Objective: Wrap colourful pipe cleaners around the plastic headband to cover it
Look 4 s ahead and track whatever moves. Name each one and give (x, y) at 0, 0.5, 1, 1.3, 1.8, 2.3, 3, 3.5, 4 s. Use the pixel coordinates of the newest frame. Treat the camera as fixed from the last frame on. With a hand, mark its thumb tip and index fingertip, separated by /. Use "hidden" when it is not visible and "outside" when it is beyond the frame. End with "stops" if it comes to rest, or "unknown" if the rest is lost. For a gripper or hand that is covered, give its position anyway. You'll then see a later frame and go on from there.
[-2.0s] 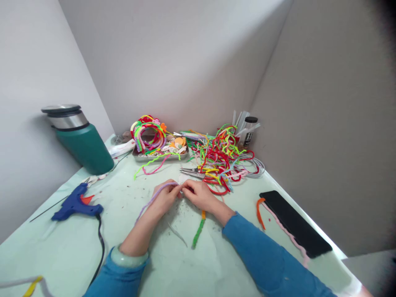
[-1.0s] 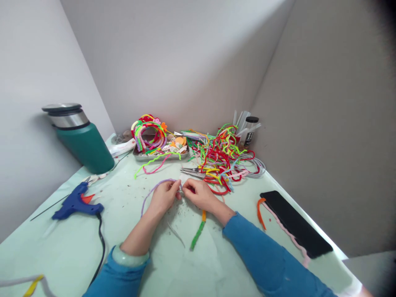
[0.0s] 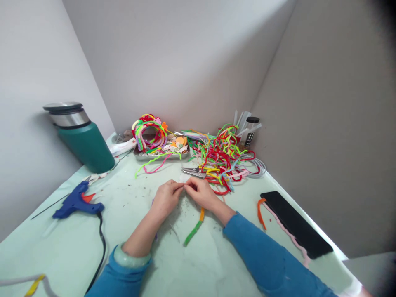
lavender pipe cleaner: hidden hidden hidden (157, 236) (158, 238) (157, 237) (181, 196) stops

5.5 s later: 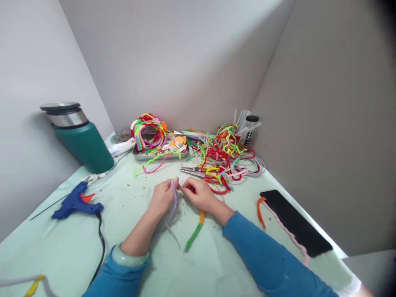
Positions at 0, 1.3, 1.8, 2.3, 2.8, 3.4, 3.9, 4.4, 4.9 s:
lavender pipe cleaner: (173, 210) (150, 190) (154, 185) (156, 183) (159, 178) (150, 193) stops
left hand: (179, 178)/(179, 190) (178, 176)/(178, 178) (183, 184)/(180, 191) (182, 182)/(179, 191) (181, 185)/(186, 183) (181, 186)/(185, 185) (182, 185)/(184, 187) (183, 186)/(184, 189) (183, 186)/(181, 188)

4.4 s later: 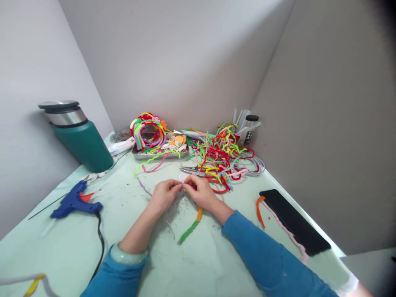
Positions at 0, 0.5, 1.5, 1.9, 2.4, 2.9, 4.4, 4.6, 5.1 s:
lavender pipe cleaner: (148, 192) (149, 192) (150, 189) (150, 190) (149, 193) (150, 192) (176, 193) stops

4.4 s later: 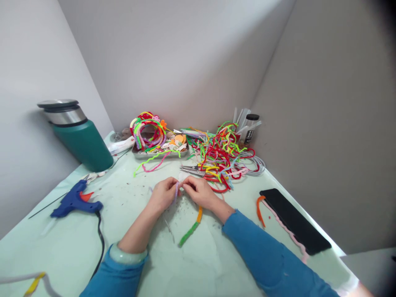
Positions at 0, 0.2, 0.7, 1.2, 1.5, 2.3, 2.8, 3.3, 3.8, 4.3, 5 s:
lavender pipe cleaner: (176, 192) (176, 193) (177, 193) (177, 193) (176, 193) (172, 195) (162, 200) (166, 204) (161, 204) (164, 205) (171, 216)
left hand: (182, 183)/(181, 190) (182, 182)/(180, 191) (185, 184)/(181, 190) (185, 185)/(182, 189) (185, 184)/(181, 190) (182, 181)/(175, 189) (182, 179)/(183, 187) (182, 183)/(179, 191) (182, 181)/(179, 192) (176, 183)/(179, 181) (177, 184)/(183, 181)

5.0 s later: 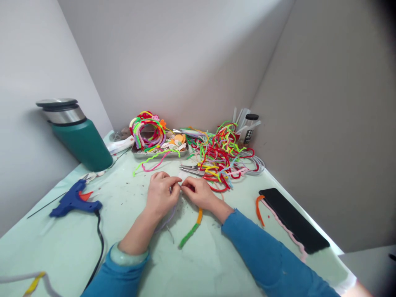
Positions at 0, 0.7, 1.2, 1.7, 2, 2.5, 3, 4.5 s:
lavender pipe cleaner: (170, 216) (162, 221) (163, 223) (163, 223) (162, 225) (163, 230) (152, 231) (163, 215)
left hand: (177, 184)/(182, 181) (179, 185)/(183, 180) (180, 186)/(186, 182) (178, 185)/(181, 179) (179, 185)/(182, 184) (180, 184)/(182, 185) (182, 184)/(182, 190) (184, 189)/(182, 191)

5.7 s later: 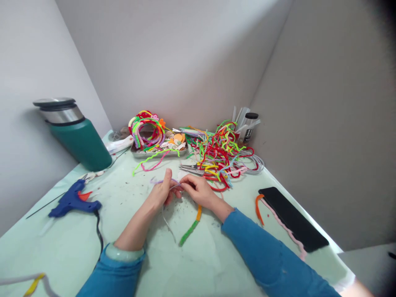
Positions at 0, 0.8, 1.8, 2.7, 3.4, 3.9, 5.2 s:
lavender pipe cleaner: (171, 183) (156, 189) (159, 179) (161, 177) (163, 175) (162, 173) (181, 189)
left hand: (172, 172)/(182, 193) (180, 184)/(180, 188) (182, 182)/(178, 190) (182, 182)/(181, 188) (182, 183)/(184, 183) (180, 184)/(184, 181) (182, 183)/(181, 191)

